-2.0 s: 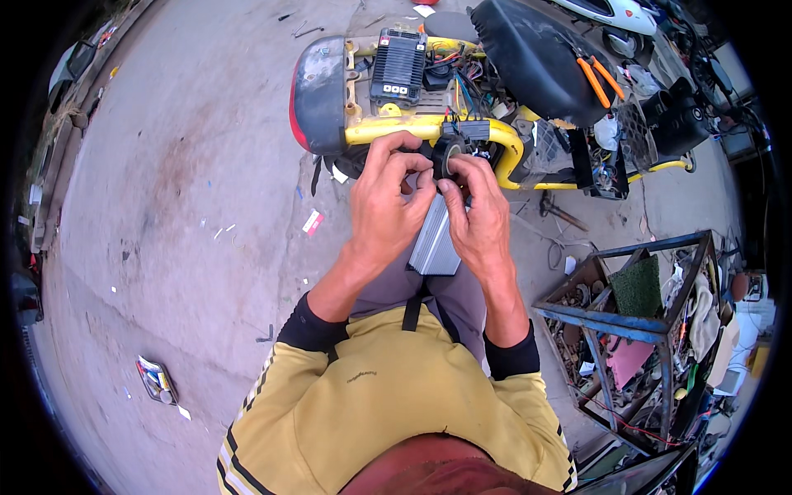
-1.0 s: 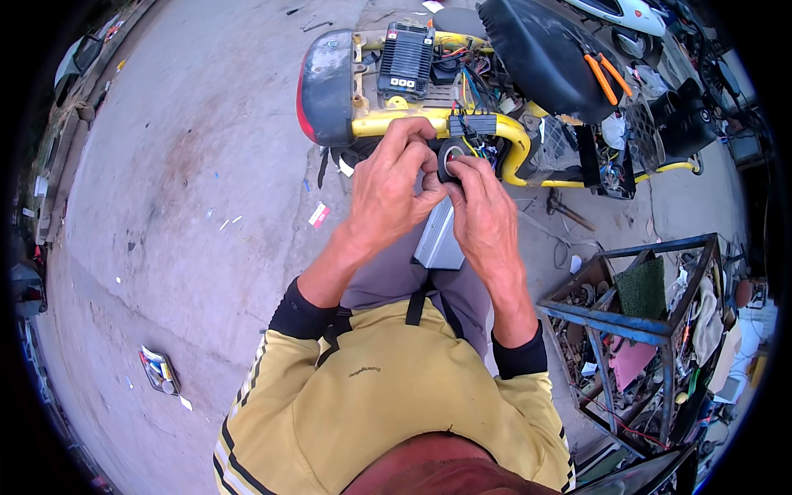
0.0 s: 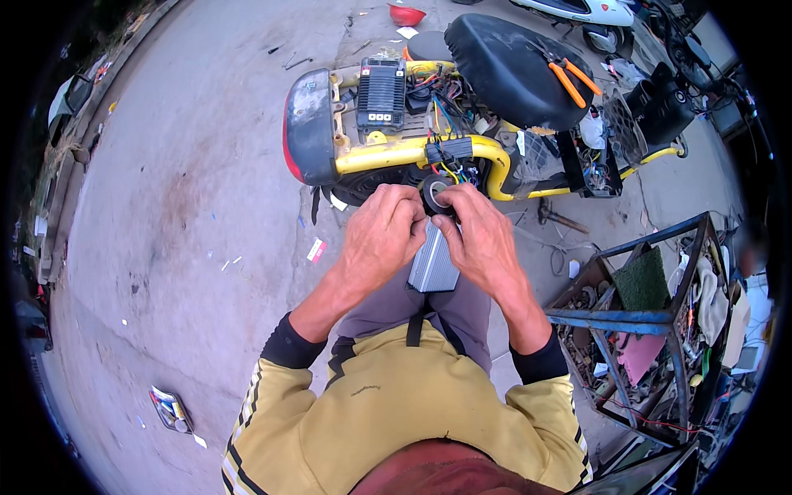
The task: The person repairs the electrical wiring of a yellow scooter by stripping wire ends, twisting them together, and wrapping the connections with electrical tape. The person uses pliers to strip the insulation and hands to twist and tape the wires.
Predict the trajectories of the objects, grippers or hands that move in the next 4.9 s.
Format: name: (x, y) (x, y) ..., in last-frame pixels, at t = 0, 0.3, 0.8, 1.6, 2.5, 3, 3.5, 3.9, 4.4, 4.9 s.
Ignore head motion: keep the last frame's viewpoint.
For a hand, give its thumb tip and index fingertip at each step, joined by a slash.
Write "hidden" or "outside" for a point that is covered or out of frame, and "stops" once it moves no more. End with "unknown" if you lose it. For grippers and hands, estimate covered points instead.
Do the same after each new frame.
black electrical tape roll: (437, 194) (448, 185) (454, 159) (474, 121) (482, 105) (475, 116) (499, 153) (534, 63) stops
left hand: (416, 222)/(414, 213) (417, 220)/(415, 209) (443, 189)/(419, 164) (427, 156)/(436, 144) (459, 156)/(457, 89) (442, 165)/(455, 133) (471, 189)/(478, 163) (435, 140)/(433, 126) (415, 139)/(415, 129) (420, 138)/(413, 128)
right hand: (438, 220)/(445, 198) (449, 209)/(457, 191) (452, 182)/(461, 166) (464, 150)/(480, 132) (471, 138)/(483, 117) (473, 153)/(483, 133) (488, 173)/(488, 161) (530, 79)/(535, 71) (458, 140)/(460, 126) (436, 142)/(434, 127)

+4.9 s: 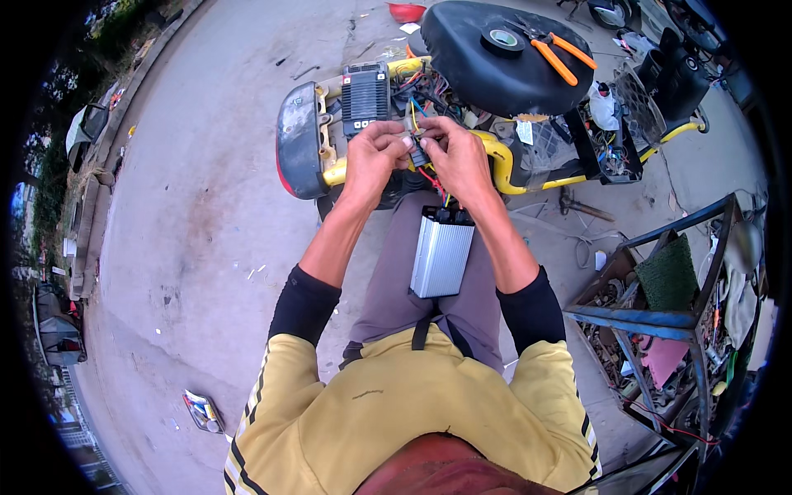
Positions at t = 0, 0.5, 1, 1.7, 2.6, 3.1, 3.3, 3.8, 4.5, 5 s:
left hand: (408, 140)/(402, 130) (406, 138)/(399, 127) (394, 145)/(399, 136) (406, 142)/(413, 135) (400, 137)/(389, 123) (401, 136)/(394, 126) (403, 138)/(396, 126) (405, 143)/(397, 131) (405, 140)/(407, 145) (411, 139)/(415, 141)
right hand: (425, 142)/(423, 126) (422, 144)/(426, 129) (422, 153)/(428, 145) (420, 151)/(426, 142) (420, 151)/(425, 145) (416, 153)/(421, 147) (415, 153)/(420, 147) (415, 153)/(419, 146) (412, 157)/(414, 148) (425, 150)/(424, 145)

